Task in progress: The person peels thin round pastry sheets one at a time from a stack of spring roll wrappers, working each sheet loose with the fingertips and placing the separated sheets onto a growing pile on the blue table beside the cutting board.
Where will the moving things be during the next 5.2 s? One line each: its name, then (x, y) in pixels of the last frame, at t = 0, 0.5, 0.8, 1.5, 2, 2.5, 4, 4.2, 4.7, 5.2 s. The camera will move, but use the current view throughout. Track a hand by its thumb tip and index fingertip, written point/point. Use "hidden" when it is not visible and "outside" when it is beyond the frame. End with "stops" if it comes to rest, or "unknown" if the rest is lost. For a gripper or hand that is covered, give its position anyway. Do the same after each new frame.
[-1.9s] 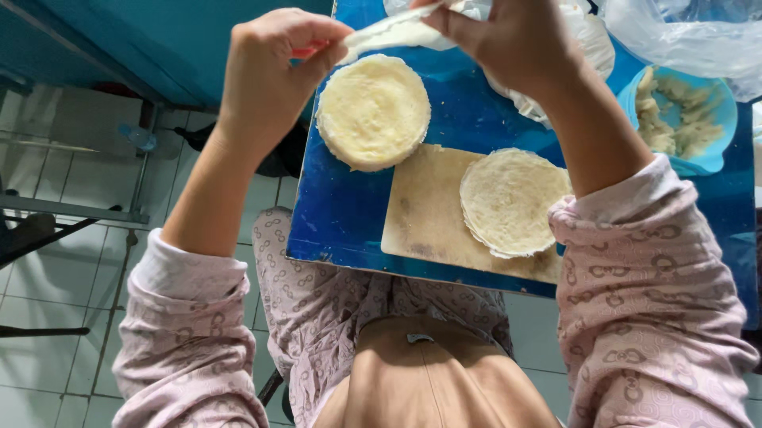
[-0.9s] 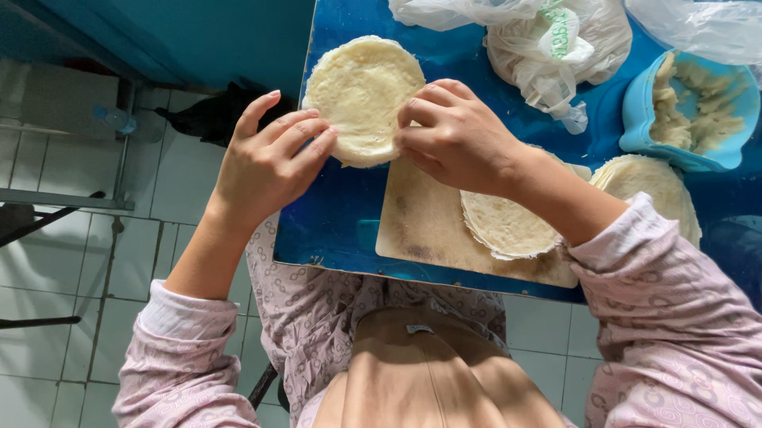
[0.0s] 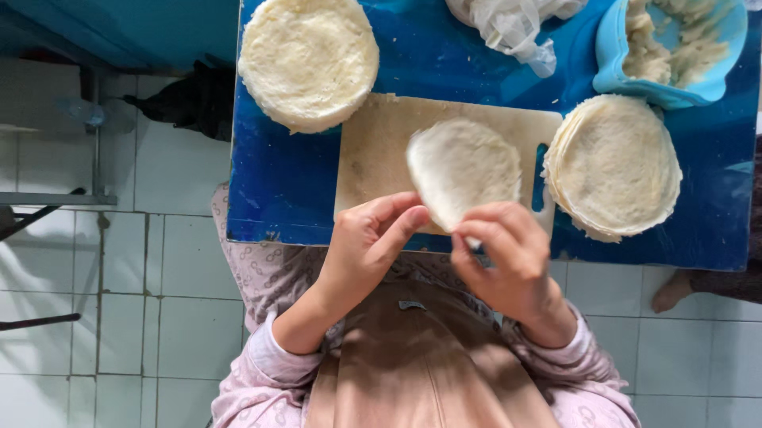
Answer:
thin round pastry sheet: hidden hidden hidden hidden hidden (434, 255) (564, 183) (602, 154) (371, 71) (332, 53)
thin round pastry sheet: (464, 174) (466, 187) (465, 189) (446, 223) (443, 213) (419, 230) (275, 220) (435, 167) (465, 185) (465, 185)
left hand: (415, 216)/(419, 208) (421, 242)/(424, 236) (422, 247)/(428, 238) (405, 249)/(400, 253) (419, 264)/(407, 252) (394, 238)/(396, 228) (286, 189)/(292, 172) (443, 149)/(440, 123) (323, 78)/(348, 60) (282, 30)/(277, 23)
right hand: (457, 231)/(464, 227) (442, 245)/(449, 227) (462, 226)/(460, 223) (476, 230)/(470, 219) (424, 256)/(433, 222) (442, 240)/(441, 234) (609, 145)/(595, 132) (675, 107)/(662, 107) outside outside

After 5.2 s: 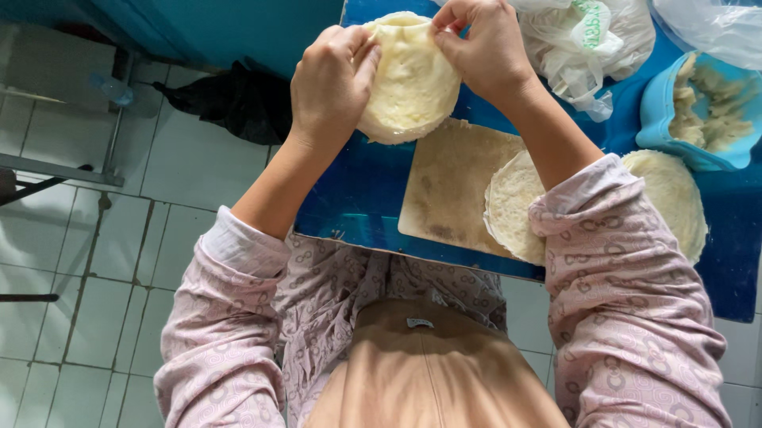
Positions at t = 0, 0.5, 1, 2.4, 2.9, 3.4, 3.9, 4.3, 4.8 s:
thin round pastry sheet: (405, 76) (404, 73) (406, 76) (397, 80) (396, 89) stops
thin round pastry sheet: (522, 208) (522, 208) (522, 208) (522, 208) (538, 195) (518, 238) (523, 249) (525, 252) (488, 270)
left hand: (376, 49)/(371, 42) (361, 42)/(358, 21) (403, 105)/(395, 48) (376, 128)/(372, 115) (443, 241)/(447, 230) (469, 262)/(478, 256) (484, 284)/(490, 276) (490, 302)/(488, 290) (466, 302)/(469, 298)
right hand: (437, 31)/(432, 25) (440, 25)/(427, 10) (444, 44)/(453, 18) (430, 131)/(432, 126) (514, 257)/(521, 246) (507, 298)/(514, 290) (501, 294)/(518, 279) (502, 294)/(509, 286) (506, 294)/(502, 281)

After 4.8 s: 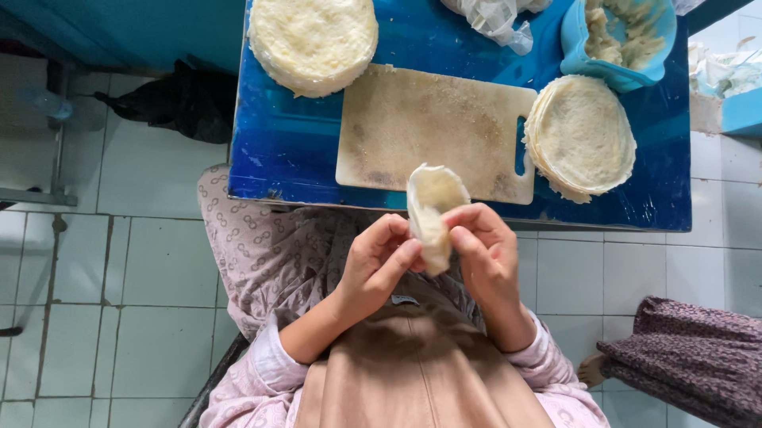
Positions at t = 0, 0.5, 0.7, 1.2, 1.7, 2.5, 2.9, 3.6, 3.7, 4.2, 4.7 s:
thin round pastry sheet: (435, 214) (426, 232) (407, 242) (402, 250) (393, 251) (400, 198) (384, 195) (387, 207) (386, 206) (365, 213) (339, 191)
thin round pastry sheet: hidden hidden hidden hidden hidden hidden hidden (421, 212) (421, 213) (439, 216) (501, 192)
left hand: (417, 247)/(420, 244) (405, 255)/(389, 243) (397, 238)/(389, 237) (393, 245)/(383, 241) (399, 242)/(393, 223) (406, 243)/(410, 230) (404, 242)/(402, 218) (391, 233)/(382, 207) (373, 225)/(362, 205) (306, 213)/(301, 198) (260, 175)/(243, 147)
right hand: (456, 235)/(450, 223) (435, 240)/(434, 239) (432, 237)/(434, 235) (428, 228)/(426, 222) (411, 230)/(409, 225) (439, 198)/(443, 166) (428, 231)/(426, 223) (447, 207)/(445, 204) (452, 203)/(446, 203) (498, 192)/(489, 196) (587, 185)/(581, 182)

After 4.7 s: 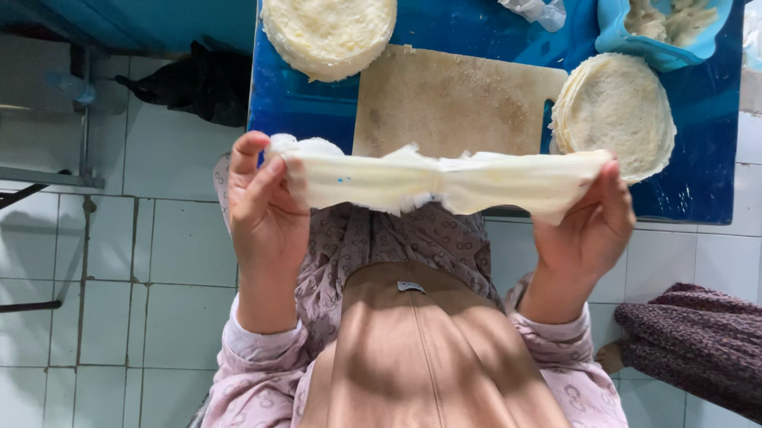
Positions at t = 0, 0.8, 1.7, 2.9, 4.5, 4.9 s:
thin round pastry sheet: (355, 178) (444, 143) (444, 143) (410, 56) (344, 8) (329, 5)
thin round pastry sheet: (524, 182) (439, 81) (332, 4) outside hidden hidden
left hand: (275, 164)/(257, 135) (392, 53)/(433, 52) outside (358, 40)/(367, 36) (340, 13)/outside (350, 46)/outside
right hand: (618, 175)/(612, 171) (466, 29)/(462, 19) outside (445, 14)/(435, 5) unknown

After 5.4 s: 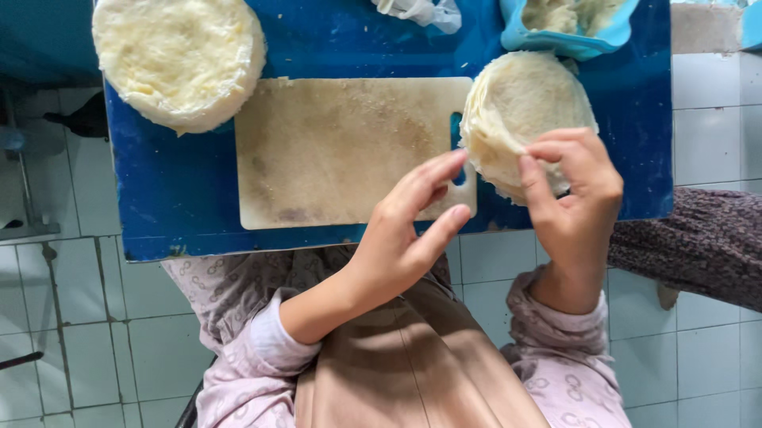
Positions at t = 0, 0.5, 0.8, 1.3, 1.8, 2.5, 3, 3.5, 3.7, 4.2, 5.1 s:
small bunch of pastry sheets: (524, 119) (531, 121) (527, 117) (527, 125) (539, 127) outside (654, 91) (297, 126) (298, 145) (310, 152) (317, 158)
left hand: (463, 212)/(460, 155) (489, 149)/(467, 90) (487, 145)/(464, 80) (489, 156)/(493, 100) (508, 168)/(492, 136) (626, 363)/(648, 290) outside/(605, 372) (253, 199)/(293, 165) (227, 192)/(294, 151) (286, 205)/(273, 168) (292, 194)/(299, 187)
right hand: (524, 158)/(530, 159) (514, 151)/(526, 144) (514, 136)/(526, 129) (534, 130)/(547, 118) (587, 120)/(581, 119) outside (678, 94)/(690, 77) (310, 191)/(296, 167) (287, 229)/(276, 190) (324, 188)/(327, 182) (321, 203)/(318, 198)

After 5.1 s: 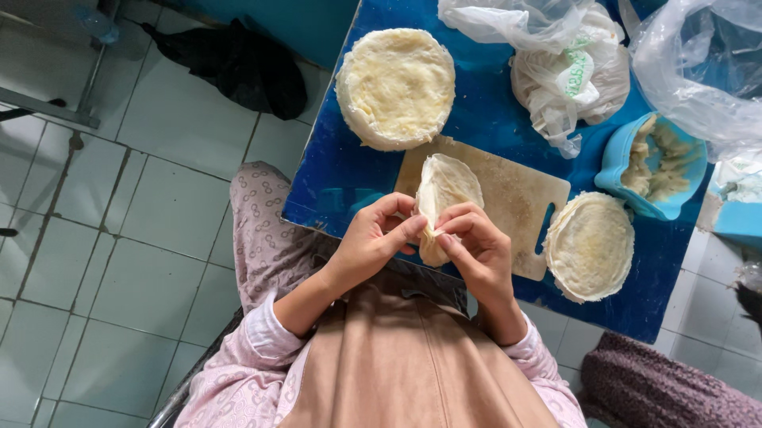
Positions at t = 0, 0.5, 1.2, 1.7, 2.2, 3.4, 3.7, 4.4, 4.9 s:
small bunch of pastry sheets: (446, 202) (454, 214) (467, 221) (463, 220) (464, 223) (444, 203) (513, 231) stops
thin round pastry sheet: hidden hidden hidden hidden hidden (642, 245) (491, 191) (439, 200) (429, 204)
left hand: (421, 221)/(421, 215) (419, 225)/(422, 219) (422, 226)/(428, 199) (414, 222)/(419, 217) (413, 227)/(416, 227) (403, 191)/(410, 169) (435, 206)/(439, 183) (409, 221)/(404, 207) (381, 210)/(386, 209)
right hand: (441, 236)/(439, 232) (456, 220)/(457, 216) (439, 227)/(433, 227) (439, 228)/(434, 223) (466, 226)/(469, 224) (672, 265)/(686, 246) (507, 229)/(509, 216) (438, 223)/(434, 221) (466, 211)/(459, 209)

